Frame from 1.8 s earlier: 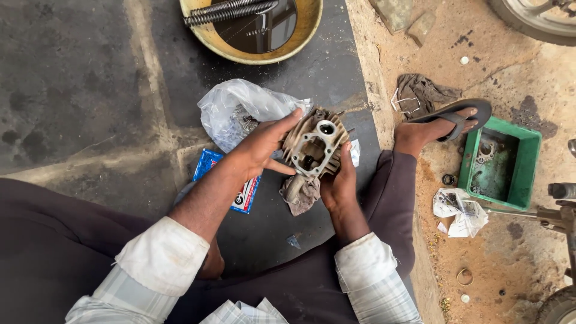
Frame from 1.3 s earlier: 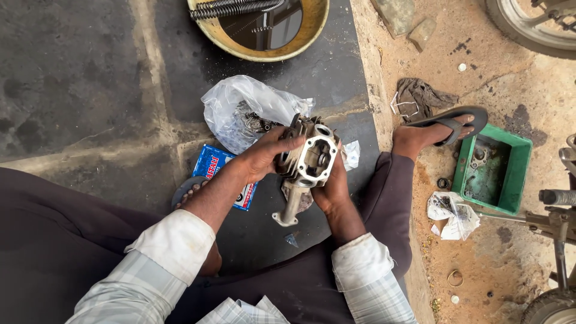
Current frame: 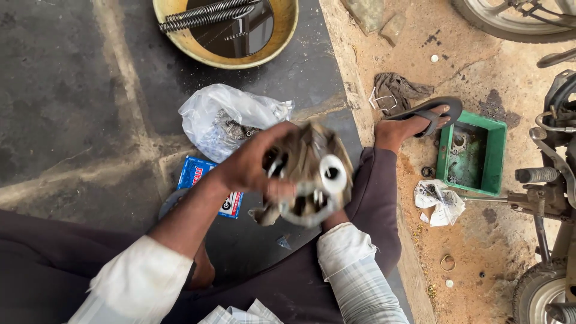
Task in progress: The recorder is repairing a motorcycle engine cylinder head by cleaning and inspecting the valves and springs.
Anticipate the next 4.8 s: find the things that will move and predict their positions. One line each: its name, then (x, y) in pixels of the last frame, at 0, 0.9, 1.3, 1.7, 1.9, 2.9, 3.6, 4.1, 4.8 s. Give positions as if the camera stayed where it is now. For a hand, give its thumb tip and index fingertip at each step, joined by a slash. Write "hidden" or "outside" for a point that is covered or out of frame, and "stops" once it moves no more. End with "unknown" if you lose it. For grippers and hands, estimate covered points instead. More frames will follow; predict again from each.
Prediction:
finned metal cylinder head with intake pipe: (306, 175) (276, 149) (269, 156) (269, 148) (267, 155) (281, 216) (266, 156) (267, 154) (254, 150)
small grey-brown wiping rag: (297, 188) (292, 192) (311, 174) (304, 187) (323, 192) (281, 240) stops
small dark valve spring: hidden hidden hidden hidden hidden hidden hidden (312, 156) (289, 127)
left hand: (288, 192)/(307, 143) (264, 143)/(266, 129) (255, 140)/(264, 133) (251, 135)/(258, 129) (249, 139)/(257, 132) (286, 197)/(292, 189) (266, 141)/(270, 134) (256, 143)/(260, 138) (243, 139)/(247, 133)
right hand: (299, 182)/(307, 167) (304, 168)/(308, 162) (336, 166)/(338, 167) (313, 185)/(318, 172) (289, 174)/(292, 155) (323, 177)/(331, 167) (306, 164)/(310, 153) (300, 161)/(308, 152) (310, 147)/(316, 139)

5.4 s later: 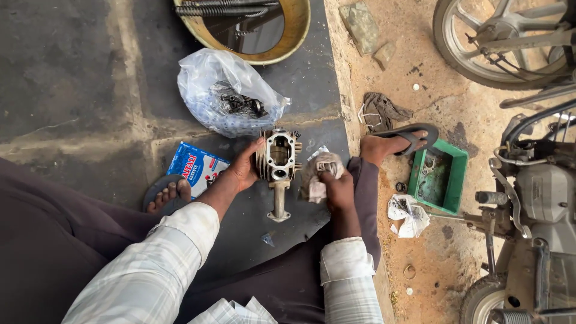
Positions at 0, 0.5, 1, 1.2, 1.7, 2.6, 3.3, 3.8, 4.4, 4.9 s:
finned metal cylinder head with intake pipe: (278, 157) (295, 153) (290, 154) (293, 151) (293, 156) (287, 152) (291, 148) (281, 159) (274, 177) (272, 173)
small grey-brown wiping rag: (320, 176) (330, 172) (322, 179) (333, 178) (335, 174) (339, 168) (349, 167) hidden hidden hidden
left hand: (260, 138)/(274, 140) (267, 134)/(290, 132) (264, 133)/(290, 134) (266, 134)/(289, 133) (269, 134)/(290, 133) (259, 132)/(285, 129) (256, 131)/(284, 129) (256, 140)/(274, 135) (254, 162)/(260, 162) (262, 159)/(256, 158)
right hand: (322, 174)/(321, 165) (322, 164)/(306, 153) (311, 168)/(311, 159) (312, 167)/(301, 159) (312, 166)/(300, 157) (307, 176)/(305, 162) (321, 156)/(304, 149) (292, 168)/(289, 162) (292, 168)/(273, 173) (279, 173)/(278, 174)

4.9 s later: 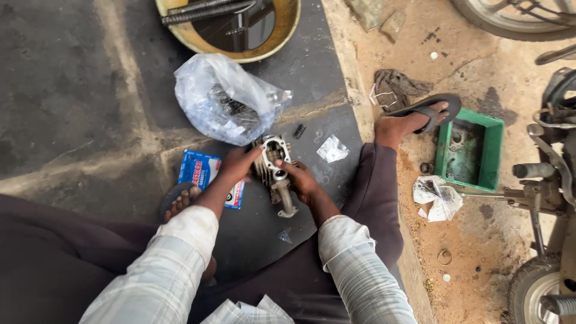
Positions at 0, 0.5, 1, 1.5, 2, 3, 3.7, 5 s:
small dark valve spring: (299, 131) (299, 131) (298, 124) (291, 170) (281, 184) (276, 177) (274, 175) (272, 173)
left hand: (261, 149)/(258, 149) (279, 150)/(261, 134) (278, 145)/(261, 134) (278, 146)/(260, 131) (280, 147)/(263, 136) (278, 143)/(265, 137) stops
right hand: (279, 161)/(280, 163) (270, 169)/(285, 156) (296, 136)/(304, 115) (296, 181)/(293, 163) (279, 194)/(282, 175) (280, 181)/(282, 172) stops

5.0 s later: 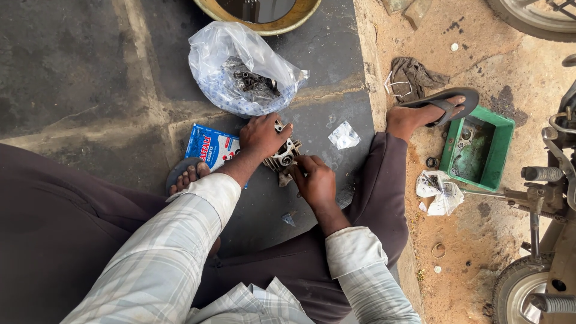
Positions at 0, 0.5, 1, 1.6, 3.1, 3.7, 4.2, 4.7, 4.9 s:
small dark valve spring: (287, 160) hidden hidden hidden hidden (328, 139) (327, 127) (334, 123) (335, 124)
left hand: (291, 128)/(277, 121) (291, 128)/(277, 121) (291, 128)/(277, 120) (289, 127)/(276, 121) (289, 128)/(276, 120) (325, 136)/(326, 128) (322, 124)/(325, 120) (333, 130)/(337, 115) (334, 133)/(338, 118)
right hand: (291, 167)/(295, 158) (292, 167)/(287, 158) (287, 164)/(292, 159) (289, 163)/(293, 157) (292, 162)/(298, 159) (334, 141)/(330, 140) (331, 140)/(335, 133) (341, 136)/(340, 133) (343, 135)/(340, 130)

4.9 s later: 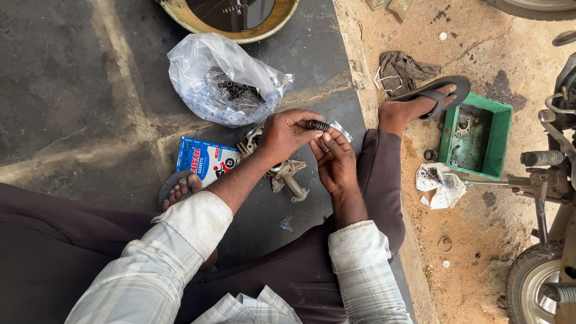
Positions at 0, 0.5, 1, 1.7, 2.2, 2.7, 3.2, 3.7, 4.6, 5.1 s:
small dark valve spring: (318, 125) (319, 126) (318, 133) (312, 149) (304, 154) (283, 167) (279, 164) stops
left hand: (317, 134)/(320, 119) (322, 138)/(323, 121) (312, 142)/(310, 134) (300, 150)/(302, 141) (295, 148)/(292, 142) (287, 123)/(281, 126) (284, 120)/(277, 121) (282, 120)/(274, 122) (275, 136)/(266, 127) (274, 138)/(266, 128)
right hand: (328, 135)/(325, 130) (328, 137)/(324, 129) (326, 136)/(323, 131) (309, 155)/(308, 142) (311, 157)/(310, 151) (288, 171)/(290, 163) (282, 177)/(285, 166) (280, 176)/(280, 162) (278, 173)/(284, 162) (283, 171)/(279, 164)

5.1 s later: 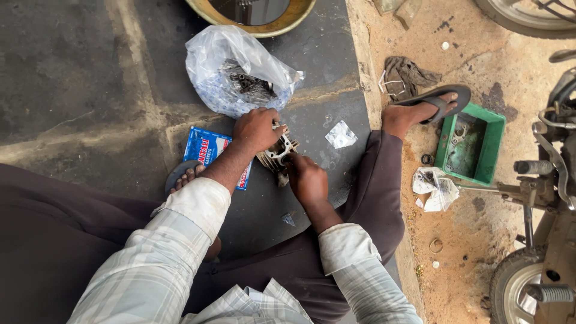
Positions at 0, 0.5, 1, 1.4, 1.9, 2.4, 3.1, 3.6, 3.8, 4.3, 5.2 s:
finned metal cylinder head with intake pipe: (277, 151) (285, 146) (287, 143) (286, 140) (279, 138) (276, 142) (282, 145) (281, 149) (280, 146) (275, 140) (284, 147)
thin metal rod: hidden (305, 160) (300, 155) (299, 156) (300, 155) (311, 153) (326, 151) hidden hidden hidden hidden
left hand: (283, 130)/(275, 120) (282, 163)/(281, 115) (284, 163)/(282, 112) (284, 163)/(273, 108) (284, 163)/(269, 112) (284, 168)/(275, 119) (280, 167)/(271, 111) (277, 171)/(280, 118) (277, 168)/(277, 113) (270, 162)/(266, 107) (280, 171)/(285, 117)
right hand: (290, 164)/(287, 157) (294, 161)/(299, 153) (295, 158)/(301, 151) (297, 156)/(303, 150) (294, 158)/(301, 150) (296, 164)/(299, 154) (316, 149)/(317, 143) (297, 164)/(296, 155) (292, 161)/(293, 153) (295, 151)/(287, 142) (309, 134)/(300, 149)

